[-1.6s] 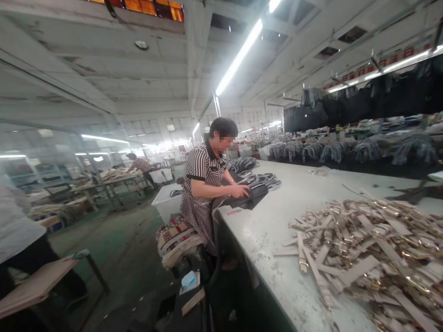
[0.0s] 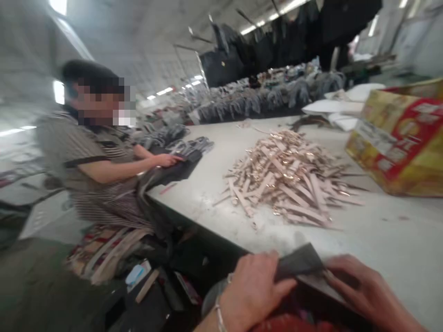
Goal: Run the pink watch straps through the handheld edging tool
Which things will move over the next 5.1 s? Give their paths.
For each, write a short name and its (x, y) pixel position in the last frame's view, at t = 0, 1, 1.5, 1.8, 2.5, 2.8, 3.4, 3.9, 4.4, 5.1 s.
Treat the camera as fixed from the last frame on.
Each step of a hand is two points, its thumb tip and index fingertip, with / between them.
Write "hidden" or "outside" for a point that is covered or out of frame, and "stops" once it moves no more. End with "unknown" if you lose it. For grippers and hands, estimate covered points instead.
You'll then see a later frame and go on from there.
black handheld edging tool: (296, 264) (296, 266) (305, 260) (297, 260) (303, 256) (295, 254) (286, 246) (291, 265) (307, 271) (303, 266)
pink strap with gold buckle: (324, 274) (327, 277) (330, 276) (324, 275) (329, 276) (322, 275) (320, 273) (327, 281) (334, 286) (330, 281)
left hand: (292, 286)/(278, 271) (288, 281)/(277, 268) (296, 275)/(283, 260) (290, 275)/(277, 259) (295, 267)/(283, 256) (288, 264)/(276, 253) (278, 259)/(267, 251) (280, 280)/(268, 264) (297, 286)/(285, 270) (290, 279)/(280, 267)
right hand: (332, 280)/(324, 274) (333, 279)/(326, 274) (332, 280)/(325, 274) (333, 281)/(330, 276) (331, 281)/(326, 274) (331, 280)/(330, 276) (333, 280)/(329, 273) (331, 281)/(334, 285) (338, 286)/(333, 287) (337, 285)/(332, 288)

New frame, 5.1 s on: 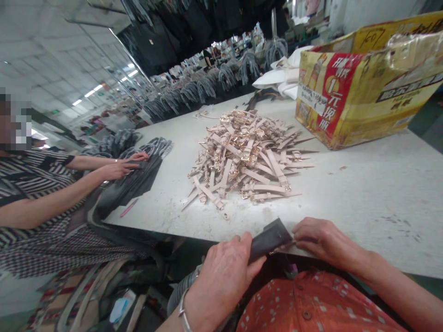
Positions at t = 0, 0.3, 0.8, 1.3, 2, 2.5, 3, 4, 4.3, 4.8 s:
black handheld edging tool: (267, 241) (264, 251) (252, 236) (262, 233) (248, 238) (242, 244) (237, 249) (251, 243) (261, 231) (257, 234)
pink strap with gold buckle: (293, 242) (292, 243) (287, 241) (287, 243) (287, 242) (367, 54) hidden hidden hidden hidden
pink strap with gold buckle: (274, 196) (274, 196) (274, 196) (274, 196) (274, 196) (274, 196) (265, 197) (288, 225) (294, 226) (293, 226)
left hand: (257, 258)/(248, 250) (252, 270)/(243, 262) (244, 253)/(234, 248) (255, 249)/(245, 242) (239, 257)/(234, 251) unknown
right hand: (299, 243)/(296, 247) (299, 243)/(298, 247) (300, 243)/(300, 246) (300, 244)/(298, 243) (294, 241)/(292, 241) (367, 55)/(363, 61) (273, 199)/(266, 197) (294, 228)/(286, 223) (295, 229)/(289, 225) (294, 230)/(289, 225)

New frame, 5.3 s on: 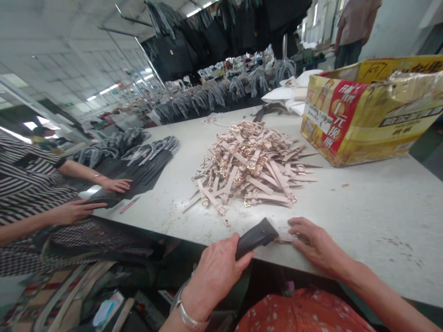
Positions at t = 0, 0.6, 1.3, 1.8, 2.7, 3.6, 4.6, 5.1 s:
black handheld edging tool: (254, 239) (254, 253) (265, 250) (267, 254) (264, 248) (261, 245) (271, 244) (271, 230)
pink strap with gold buckle: (292, 239) (289, 243) (293, 244) (293, 243) (292, 244) (297, 241) (306, 241) (306, 239)
left hand: (248, 255)/(239, 250) (245, 273)/(237, 262) (255, 269)/(246, 257) (257, 274)/(248, 263) (255, 265)/(246, 256) (252, 259)/(244, 252) (263, 259)/(254, 250) (262, 244)/(253, 238)
right hand: (296, 240)/(290, 239) (298, 248)/(292, 248) (297, 247)/(293, 248) (298, 246)/(293, 248) (297, 244)/(294, 249) (304, 249)/(295, 242) (304, 248)/(298, 241) (306, 246)/(297, 228)

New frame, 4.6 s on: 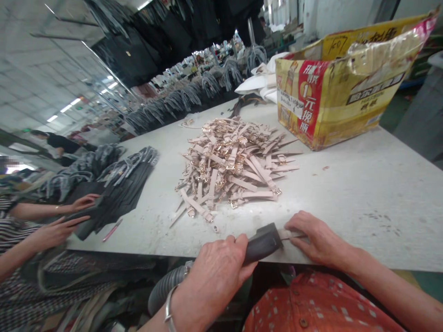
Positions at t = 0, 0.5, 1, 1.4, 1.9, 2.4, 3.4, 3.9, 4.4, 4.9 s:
black handheld edging tool: (260, 245) (258, 230) (270, 242) (249, 241) (248, 233) (226, 252) (234, 259) (255, 255) (267, 243) (265, 242)
pink strap with gold buckle: (293, 235) (292, 233) (298, 232) (292, 233) (285, 234) (345, 173) (365, 172) stops
pink strap with gold buckle: (253, 195) (253, 195) (253, 195) (253, 195) (253, 195) (253, 195) (272, 226) (285, 229) (292, 226) (292, 225)
left hand: (253, 264)/(244, 255) (251, 247)/(242, 243) (261, 262)/(253, 253) (241, 257)/(233, 252) (243, 248)/(234, 246) (218, 272)/(214, 271) (229, 281)/(223, 282) (249, 279)/(241, 274) (262, 264)/(252, 255) (260, 262)/(250, 252)
right hand: (295, 240)/(288, 234) (296, 237)/(285, 221) (297, 235)/(286, 222) (296, 238)/(285, 224) (294, 237)/(287, 234) (345, 174)/(344, 167) (281, 230)/(267, 224) (289, 232)/(284, 230) (293, 228)/(279, 217) (293, 228)/(281, 218)

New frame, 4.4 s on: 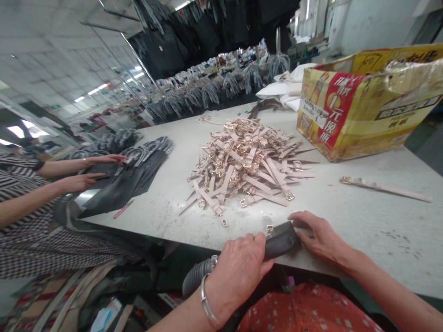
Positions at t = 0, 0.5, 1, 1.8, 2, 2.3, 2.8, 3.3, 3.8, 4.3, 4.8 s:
black handheld edging tool: (277, 243) (275, 241) (251, 235) (259, 236) (254, 235) (253, 235) (257, 235) (270, 242) (256, 237) (272, 236) (278, 232)
pink strap with gold buckle: (302, 231) (302, 230) (290, 229) (296, 232) (292, 232) (289, 232) (292, 232) (300, 234) (296, 234) (301, 233) (304, 234)
left hand: (270, 262)/(261, 252) (268, 259)/(259, 249) (245, 250)/(236, 243) (252, 249)/(242, 239) (247, 250)/(238, 242) (246, 249)/(237, 243) (249, 250)/(241, 244) (260, 260)/(251, 247) (247, 250)/(240, 240) (263, 252)/(256, 240) (271, 243)/(262, 235)
right hand: (302, 234)/(289, 221) (302, 233)/(290, 222) (303, 232)/(291, 225) (298, 234)/(289, 230) (298, 235)/(287, 231) (298, 237)/(287, 232) (295, 236)/(283, 230) (293, 237)/(283, 221) (298, 240)/(284, 218) stops

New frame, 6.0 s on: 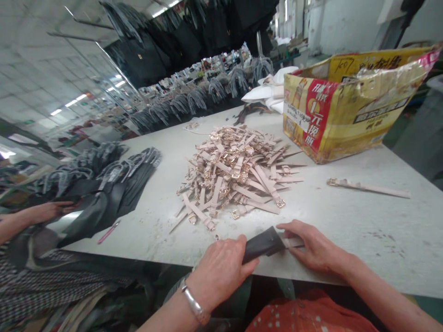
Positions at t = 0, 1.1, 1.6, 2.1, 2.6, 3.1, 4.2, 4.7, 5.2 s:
black handheld edging tool: (262, 245) (236, 250) (240, 256) (255, 261) (265, 263) (271, 265) (264, 265) (267, 259) (265, 259)
pink strap with gold buckle: (294, 243) (365, 196) stops
pink strap with gold buckle: (269, 185) (269, 185) (296, 227) (302, 234) (300, 251) (298, 251) (307, 245) (299, 249) (299, 250)
left hand: (253, 263)/(243, 254) (228, 267)/(221, 263) (233, 276)/(225, 277) (247, 283)/(240, 275) (255, 284)/(247, 275) (258, 292)/(250, 278) (256, 288)/(249, 281) (257, 281)/(250, 274) (255, 279)/(247, 273)
right hand: (293, 249)/(277, 230) (289, 201)/(284, 191) (291, 223)/(303, 218) (307, 243)/(295, 237) (296, 256)/(289, 251) (299, 253)/(295, 255) (287, 237)/(285, 238) (296, 252)/(293, 253) (295, 254)/(289, 255)

